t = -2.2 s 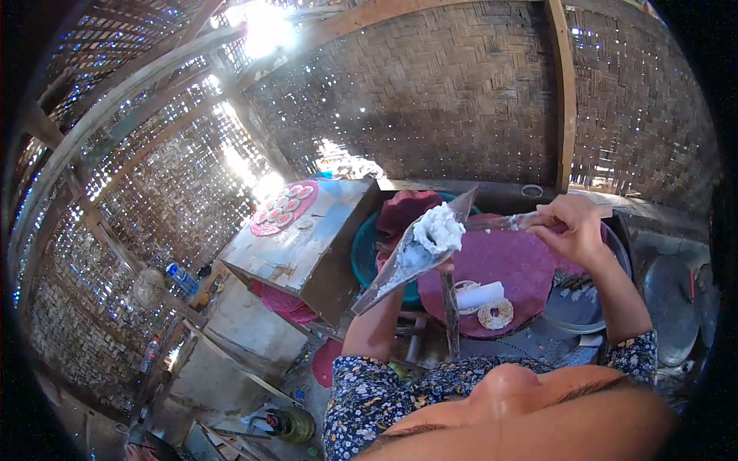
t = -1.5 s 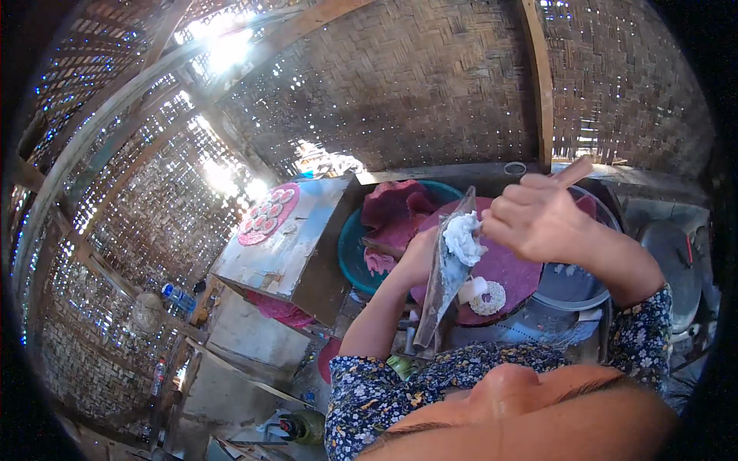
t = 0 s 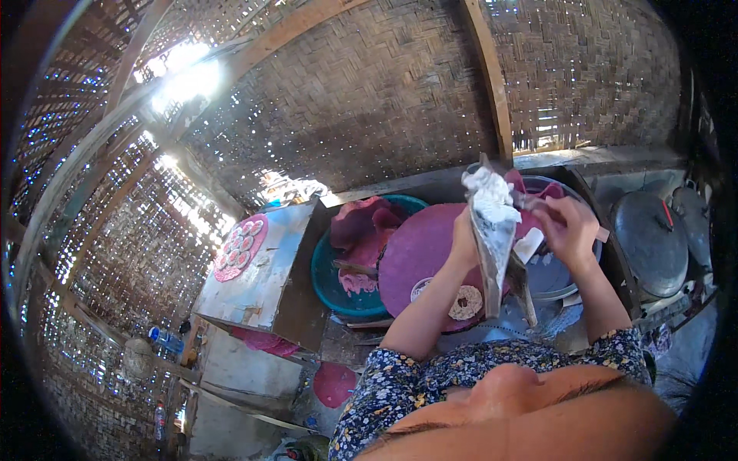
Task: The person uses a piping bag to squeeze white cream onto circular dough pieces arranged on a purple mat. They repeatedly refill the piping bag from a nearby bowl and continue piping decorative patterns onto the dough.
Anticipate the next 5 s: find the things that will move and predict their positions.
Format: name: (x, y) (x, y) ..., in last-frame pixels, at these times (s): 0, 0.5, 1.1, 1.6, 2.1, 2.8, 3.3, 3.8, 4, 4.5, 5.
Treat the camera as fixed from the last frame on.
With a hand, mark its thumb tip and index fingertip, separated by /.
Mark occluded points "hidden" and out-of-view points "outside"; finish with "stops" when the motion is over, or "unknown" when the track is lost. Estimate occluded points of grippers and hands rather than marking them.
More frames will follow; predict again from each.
wooden press handle with metal barrel: (492, 225) (475, 219) (303, 261) (320, 249) (390, 302) (430, 293) (389, 304) (423, 296) (420, 298) (441, 294) (405, 278)
wooden press handle with white plunger: (519, 265) (509, 269) (380, 298) (441, 300) (439, 248) (420, 268) (410, 235) (442, 267) (432, 274) (456, 274) (416, 260)
wooden-handled dough spatula: (542, 209) (551, 211) (562, 259) stops
left hand: (491, 211)/(492, 194) (503, 218)/(492, 176) (311, 274)/(313, 267) (340, 293)/(340, 258) (413, 324)/(399, 265) (440, 308)/(437, 282) (326, 264)/(315, 171) (349, 237)/(373, 224) (344, 245)/(364, 238) (371, 238)/(393, 236) (331, 237)/(364, 216)
right hand: (543, 212)/(552, 204) (555, 219)/(563, 210) (569, 258)/(570, 258) (498, 245)/(437, 277) (442, 318)/(444, 222) (448, 337)/(421, 275) (540, 316)/(472, 327) (499, 300)/(492, 302) (494, 318)/(492, 313) (506, 320)/(509, 294) (459, 308)/(468, 273)

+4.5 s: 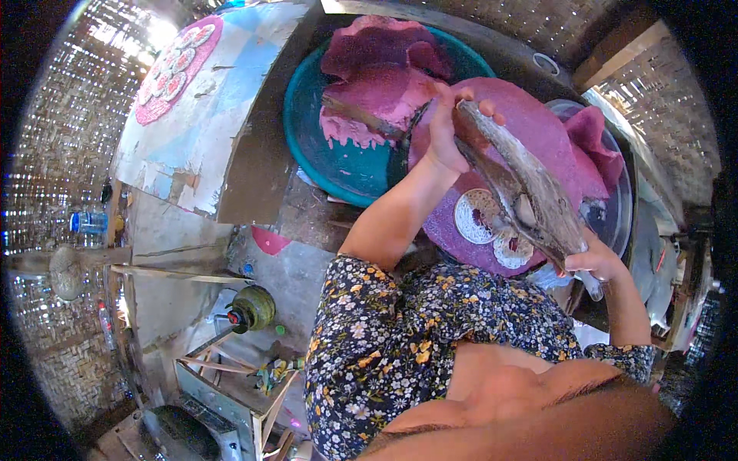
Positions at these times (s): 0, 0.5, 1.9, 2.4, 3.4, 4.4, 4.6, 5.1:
wooden press handle with metal barrel: (507, 202) (486, 170) (382, 229) (416, 207) (477, 166) (436, 157) (457, 119) (364, 231)
wooden press handle with white plunger: (535, 190) (510, 155) (323, 206) (369, 176) (497, 150) (459, 151) (466, 90) (316, 198)
white ring mold: (479, 216) (479, 216) (455, 163) (453, 171) stops
left hand: (431, 83)/(464, 95) (374, 61)/(445, 53) (376, 168)/(362, 165) (398, 172)/(379, 139) (356, 64)/(402, 44) (323, 74)/(376, 55) (369, 68)/(399, 38) (344, 173)/(332, 159)
right hand: (568, 271)/(550, 224) (550, 250)/(531, 185) (483, 153)/(487, 153) (485, 171)/(479, 151) (539, 155)/(513, 186) (507, 175)/(501, 188) (503, 143)/(489, 144) (474, 149)/(477, 149)

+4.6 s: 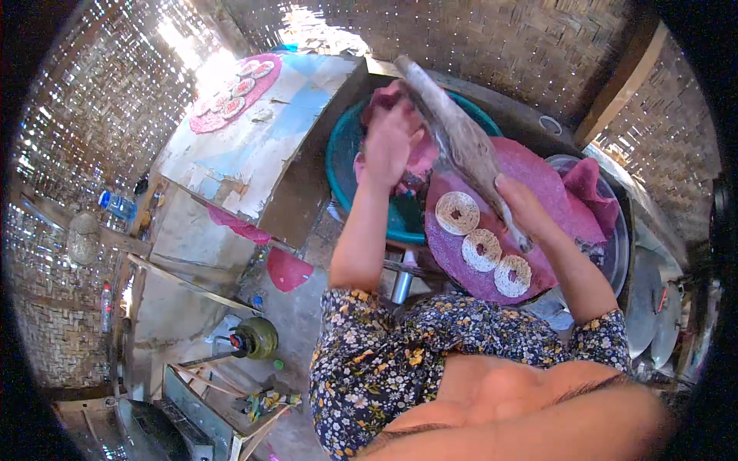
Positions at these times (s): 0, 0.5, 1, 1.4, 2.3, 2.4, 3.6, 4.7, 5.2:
wooden press handle with metal barrel: (459, 167) (376, 261) (352, 250) (343, 273) (326, 272) (319, 271) (504, 216) (268, 188) (215, 254)
wooden press handle with white plunger: (467, 144) (340, 226) (320, 246) (308, 264) (298, 276) (295, 280) (584, 241) (361, 156) (277, 197)
wooden-handled dough spatula: (599, 268) (599, 268) (599, 268) (599, 268) (599, 268) (599, 268) hidden (560, 241) (572, 253)
white ring mold: (457, 213) (457, 213) (458, 208) (541, 228) (554, 265) stops
round purple mat: (498, 219) (498, 219) (498, 219) (498, 219) (487, 207) (483, 205) (483, 216) stops
left hand: (395, 122)/(419, 101) (367, 208)/(358, 196) (352, 215)/(345, 214) (317, 226)/(310, 229) (317, 227)/(310, 229) (322, 227)/(316, 229) (523, 229)/(523, 212) (250, 205)/(284, 178) (200, 274)/(223, 248)
right hand: (493, 185)/(486, 190) (476, 198)/(480, 199) (472, 196)/(473, 195) (540, 221)/(541, 221) (532, 268)/(539, 257) (524, 271)/(532, 260) (571, 258)/(605, 219) (555, 250)/(555, 247) (577, 271)/(577, 268)

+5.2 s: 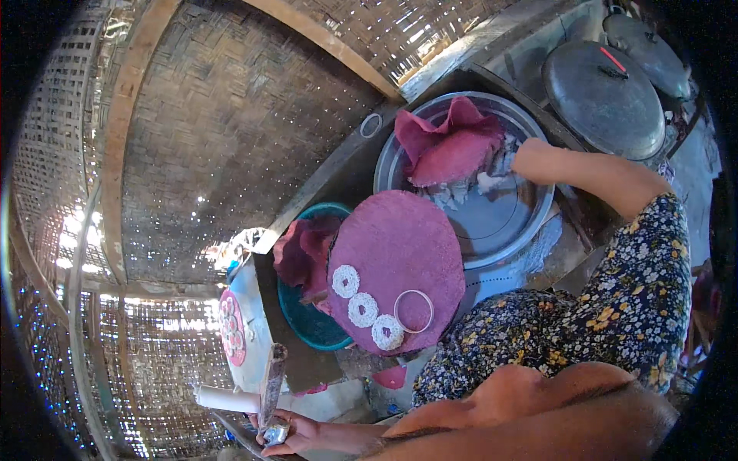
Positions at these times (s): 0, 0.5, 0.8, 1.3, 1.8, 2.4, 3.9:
wooden press handle with metal barrel: (259, 438) (265, 449) (265, 449) (274, 448) (313, 336) (405, 237) (415, 230)
wooden press handle with white plunger: (265, 398) (272, 402) (273, 401) (289, 391) (381, 325) (448, 252) (452, 252)
wooden-handled dough spatula: (513, 165) (512, 145) (502, 159) (509, 171) (453, 185) (398, 212) (409, 202)
left hand: (262, 448)/(259, 435) (267, 456)/(265, 444) (268, 456)/(265, 444) (269, 448)/(262, 434) (326, 322)/(315, 299) (403, 219)/(396, 199) (409, 216)/(401, 199)
right hand: (533, 173)/(530, 170) (511, 149)/(507, 145) (506, 164)/(505, 163) (520, 178)/(519, 174) (482, 175)/(473, 174) (402, 249)/(396, 252) (409, 237)/(413, 232)

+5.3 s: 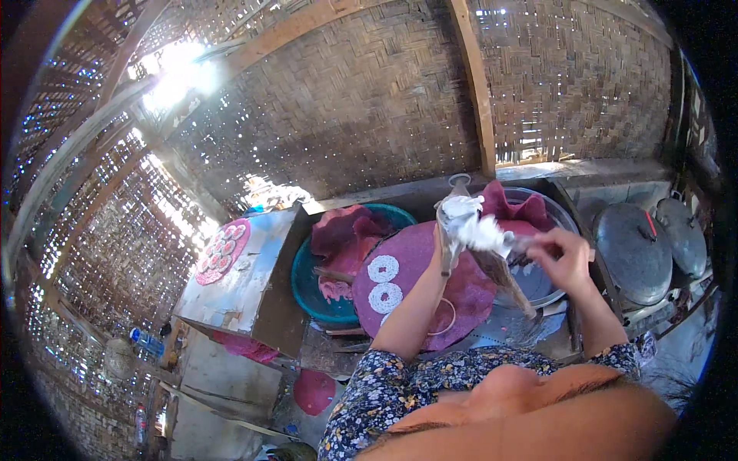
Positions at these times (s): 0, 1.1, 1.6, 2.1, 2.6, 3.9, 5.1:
wooden press handle with metal barrel: (454, 227) (365, 241) (403, 290) (440, 297) (412, 298) (441, 287) hidden
wooden press handle with white plunger: (498, 265) (466, 272) (430, 242) (442, 261) (439, 225) (449, 267) (380, 306)
wooden-handled dough spatula: (533, 244) (531, 266) stops
left hand: (475, 220)/(476, 203) (401, 250)/(392, 217) (428, 309)/(421, 281) (457, 319)/(454, 292) (346, 272)/(359, 159) (368, 240)/(390, 234) (404, 295)/(401, 288)
right hand: (534, 243)/(542, 231) (519, 245)/(453, 271) (461, 304)/(439, 242) (469, 332)/(455, 268) (527, 281)/(470, 304) (494, 280)/(491, 290) (444, 295)/(444, 288)

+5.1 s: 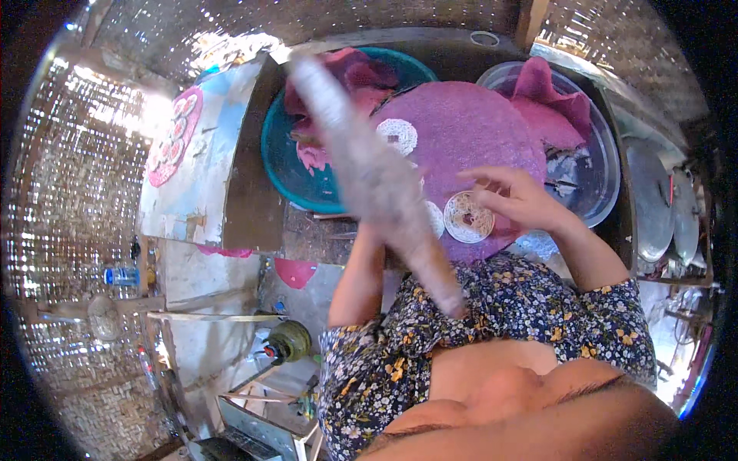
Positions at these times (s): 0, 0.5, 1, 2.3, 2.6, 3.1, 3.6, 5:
wooden press handle with metal barrel: hidden (287, 253) (282, 254) (466, 159) (447, 164) (456, 152) (417, 151) (300, 255)
wooden press handle with white plunger: (381, 190) (255, 278) (255, 277) (484, 132) (462, 144) (466, 135) (427, 136) (271, 264)
white ring mold: (469, 217) (475, 222) (456, 168) (450, 176) (450, 176) (450, 176) (450, 176) (496, 170)
left hand: (412, 177)/(408, 168) (286, 234)/(294, 229) (312, 225)/(297, 229) (350, 80)/(388, 58) (337, 95)/(369, 79) (348, 88)/(381, 77) (301, 100)/(344, 70) (294, 220)/(296, 222)
right hand: (482, 203)/(473, 184) (499, 210)/(504, 209) (485, 158)/(489, 157) (529, 129)/(517, 175) (507, 142)/(503, 188) (512, 140)/(515, 171) (479, 147)/(473, 147) (519, 160)/(522, 158)

